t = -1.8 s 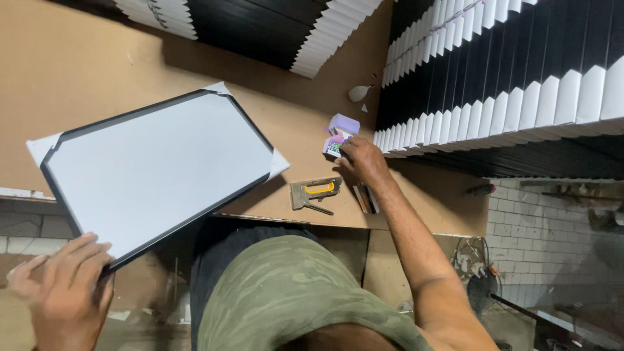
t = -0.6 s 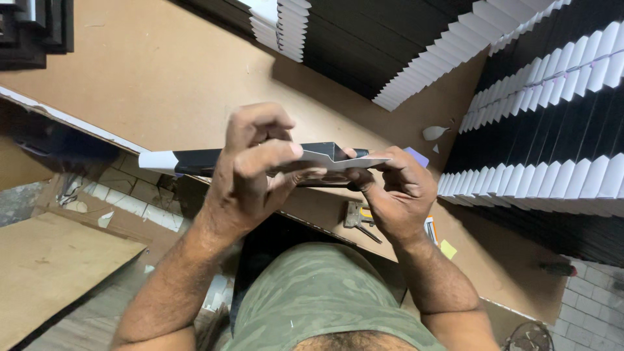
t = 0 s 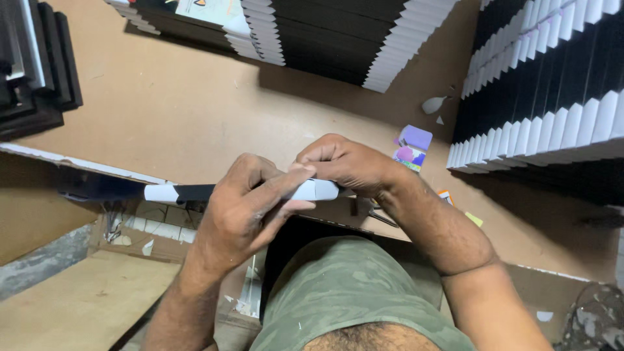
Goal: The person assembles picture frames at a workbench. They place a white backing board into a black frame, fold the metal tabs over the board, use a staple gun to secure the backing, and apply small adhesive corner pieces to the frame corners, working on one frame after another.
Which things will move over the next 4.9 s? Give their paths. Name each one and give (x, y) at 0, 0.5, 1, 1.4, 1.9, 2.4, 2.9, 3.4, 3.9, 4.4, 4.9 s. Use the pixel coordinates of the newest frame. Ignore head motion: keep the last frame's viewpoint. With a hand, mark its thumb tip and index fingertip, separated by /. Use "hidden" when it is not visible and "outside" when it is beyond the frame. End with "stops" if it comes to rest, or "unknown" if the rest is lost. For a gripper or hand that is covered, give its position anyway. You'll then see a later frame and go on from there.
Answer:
black picture frame with pottery print: (200, 193) (248, 158) (246, 153) (248, 155) (250, 152) (82, 72) outside outside outside stops
metal staple gun with yellow trim: (369, 208) (377, 200) (349, 200) (338, 196) (372, 192) (384, 193) stops
white cardboard corner protector: (314, 190) (312, 181) (321, 183) (320, 186) (316, 188) outside outside outside outside stops
left hand: (306, 204)/(301, 163) (311, 195)/(304, 185) (324, 193)/(317, 185) (323, 193)/(319, 184) (267, 211)/(269, 207) outside outside outside outside outside (56, 106)/(39, 94)
right hand: (300, 174)/(302, 190) (367, 222)/(375, 197) (342, 205)/(356, 204) (323, 198)/(338, 197) (353, 198)/(371, 185) (281, 158)/(292, 145) (209, 143)/(250, 101) (206, 135)/(252, 98) (200, 134)/(243, 92) (203, 122)/(237, 92) (63, 77)/(63, 87)

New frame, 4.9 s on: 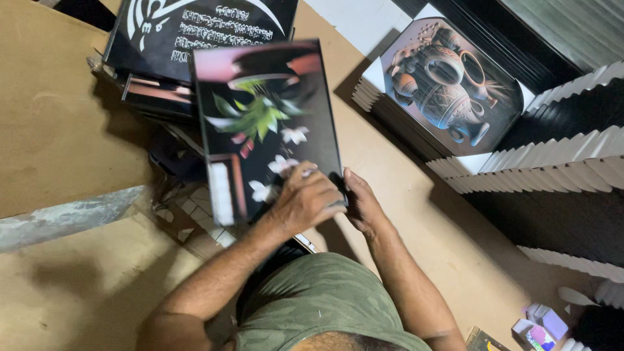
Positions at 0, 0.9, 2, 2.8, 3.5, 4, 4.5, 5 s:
black picture frame with orchid print: (268, 132) (436, 295) (456, 301) (456, 292) (455, 306) (448, 313) (397, 256) (383, 247)
metal staple gun with yellow trim: (485, 342) (485, 342) (485, 342) (485, 342) (485, 342) (485, 342) outside (448, 320)
white cardboard corner protector: hidden hidden (541, 338) (493, 316) (486, 327) (499, 334) (452, 312) (445, 305)
left hand: (336, 206)/(333, 193) (446, 261)/(439, 250) (506, 336)/(516, 324) (494, 323)/(511, 304) (485, 332)/(496, 332) (489, 336)/(506, 327) (452, 320)/(454, 314) (446, 317)/(448, 306)
right hand: (344, 174)/(326, 171) (536, 348)/(560, 342) outside (481, 322)/(495, 315) (484, 314)/(473, 309) (477, 311)/(481, 314) outside (441, 325)/(450, 332)

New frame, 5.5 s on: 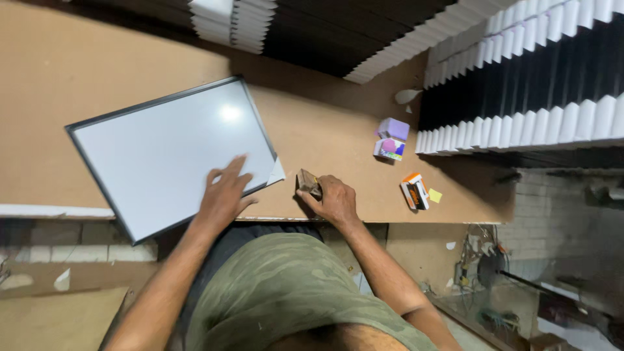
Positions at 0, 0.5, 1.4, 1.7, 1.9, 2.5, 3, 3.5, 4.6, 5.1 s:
black picture frame with orchid print: (174, 156) (174, 159) (191, 190) (85, 212) (81, 216) (106, 246) (294, 187) (214, 165) (201, 167) (215, 180)
metal staple gun with yellow trim: (309, 183) (338, 196) (338, 196) (338, 196) (338, 196) (338, 196) (338, 196) (344, 190) (333, 189) (364, 192)
white cardboard corner protector: (277, 172) (293, 162) (325, 198) hidden hidden hidden (365, 155) (217, 76) (203, 77) (224, 90)
white cardboard corner protector: hidden (391, 149) (391, 105) (294, 144) (269, 154) (281, 223) (259, 189) (303, 180) (293, 180) (319, 163)
left hand: (260, 199)/(254, 172) (138, 245)/(138, 231) (227, 178)/(220, 134) (278, 192)/(254, 119) (258, 174)/(231, 117) (270, 246)/(265, 224) (247, 206)/(243, 175) (310, 184)/(304, 182) (283, 212)/(270, 190) (221, 275)/(219, 265)
right hand: (299, 193)/(317, 185) (397, 155)/(396, 145) (410, 123)/(411, 125) (332, 164)/(352, 143) (311, 166)/(325, 143) (284, 200)/(281, 202) (326, 161)/(336, 159) (349, 200)/(352, 191) (323, 202)/(339, 188) (397, 160)/(402, 145)

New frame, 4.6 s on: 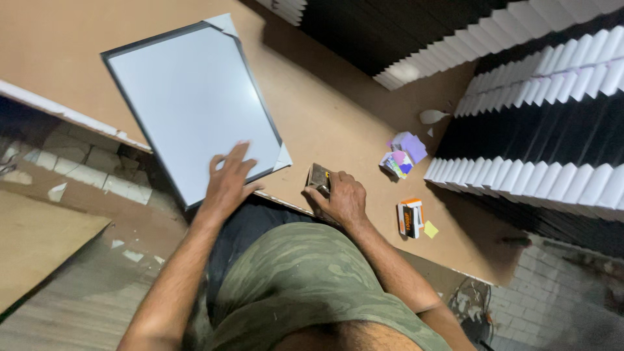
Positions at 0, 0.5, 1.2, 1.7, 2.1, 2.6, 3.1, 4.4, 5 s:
black picture frame with orchid print: (193, 112) (197, 125) (185, 177) (189, 179) (210, 195) (237, 171) (228, 132) (227, 134) (264, 184)
metal staple gun with yellow trim: (319, 179) (349, 193) (349, 193) (349, 193) (349, 193) (349, 193) (342, 192) (358, 195) (358, 195)
white cardboard corner protector: (222, 22) (234, 37) hidden hidden hidden (251, 147) (148, 95) (145, 86) (75, 216)
white cardboard corner protector: (283, 158) (312, 148) hidden hidden hidden (384, 135) (295, 73) (303, 72) hidden
white cardboard corner protector: hidden (398, 162) (452, 168) (353, 182) (349, 211) (338, 171) (317, 165) (328, 163) (367, 186)
white cardboard corner protector: hidden hidden hidden hidden hidden hidden hidden (398, 164) (420, 142)
left hand: (262, 187)/(256, 160) (169, 221)/(169, 210) (334, 205)/(331, 147) (323, 196)/(315, 176) (333, 233)/(334, 203) (331, 192)/(334, 164) (320, 178)/(319, 168) (172, 210)/(173, 205) (284, 192)/(282, 149)
right hand: (305, 191)/(328, 183) (398, 176)/(409, 162) (451, 196)/(460, 187) (379, 186)/(380, 181) (354, 186)/(350, 199) (362, 169)/(370, 170) (338, 200)/(349, 200) (399, 175)/(407, 165) (428, 178)/(433, 174)

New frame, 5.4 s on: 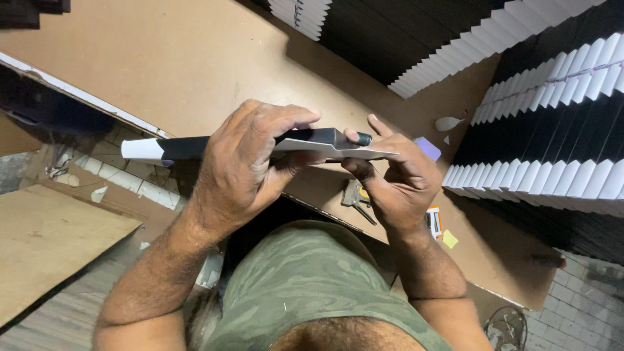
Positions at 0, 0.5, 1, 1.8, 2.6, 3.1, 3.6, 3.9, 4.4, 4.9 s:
black picture frame with orchid print: (200, 151) (190, 161) (207, 160) (242, 112) (248, 109) (174, 24) outside outside outside outside
metal staple gun with yellow trim: (357, 195) (357, 195) (357, 195) (347, 193) (338, 184) (370, 185) stops
white cardboard corner protector: (141, 149) (145, 158) (182, 153) (221, 188) (221, 186) (137, 75) outside outside outside outside
white cardboard corner protector: hidden hidden hidden (184, 60) (186, 59) (199, 11) outside outside outside outside
white cardboard corner protector: hidden hidden hidden (281, 44) (281, 40) outside hidden hidden hidden hidden
white cardboard corner protector: (333, 149) (319, 163) (340, 183) (314, 165) (312, 163) outside outside outside hidden hidden
left hand: (315, 164)/(304, 115) (311, 177)/(312, 160) (324, 184)/(334, 156) (316, 173)/(313, 165) (286, 192)/(286, 163) (74, 58)/(34, 37) outside outside outside outside
right hand: (348, 161)/(364, 147) (340, 183)/(355, 162) (331, 154)/(333, 172) (343, 199)/(356, 201) (328, 186)/(348, 185) (321, 148)/(332, 146) (217, 107)/(264, 65) (218, 98)/(264, 61) (219, 95)/(265, 64) (217, 93)/(264, 60)

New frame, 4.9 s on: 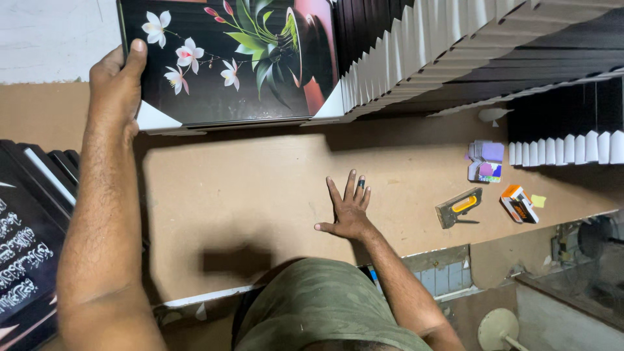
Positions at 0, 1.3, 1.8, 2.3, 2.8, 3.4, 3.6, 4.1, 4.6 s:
black picture frame with orchid print: (232, 59) (256, 92) stops
black picture frame with white calligraphy: (21, 253) (213, 270) (442, 284) (428, 265) (442, 271) (504, 317) (477, 305) (465, 301) (484, 317)
white cardboard corner protector: hidden hidden hidden hidden (511, 180) (467, 224) (461, 239) (459, 239) (455, 257)
left hand: (141, 39)/(148, 37) (258, 279)/(242, 276) (434, 312)/(415, 295) (402, 236)/(388, 230) (420, 244)/(399, 239) (491, 263)/(488, 240) (471, 255)/(474, 233) (457, 255)/(466, 249) (472, 270)/(475, 258)
right hand: (312, 230)/(328, 176) (291, 204)/(285, 194) (403, 237)/(399, 221) (484, 198)/(501, 170) (517, 178)/(516, 171) (478, 240)/(481, 231) (451, 242)/(456, 235) (453, 244)/(457, 238) (443, 241)/(431, 247)

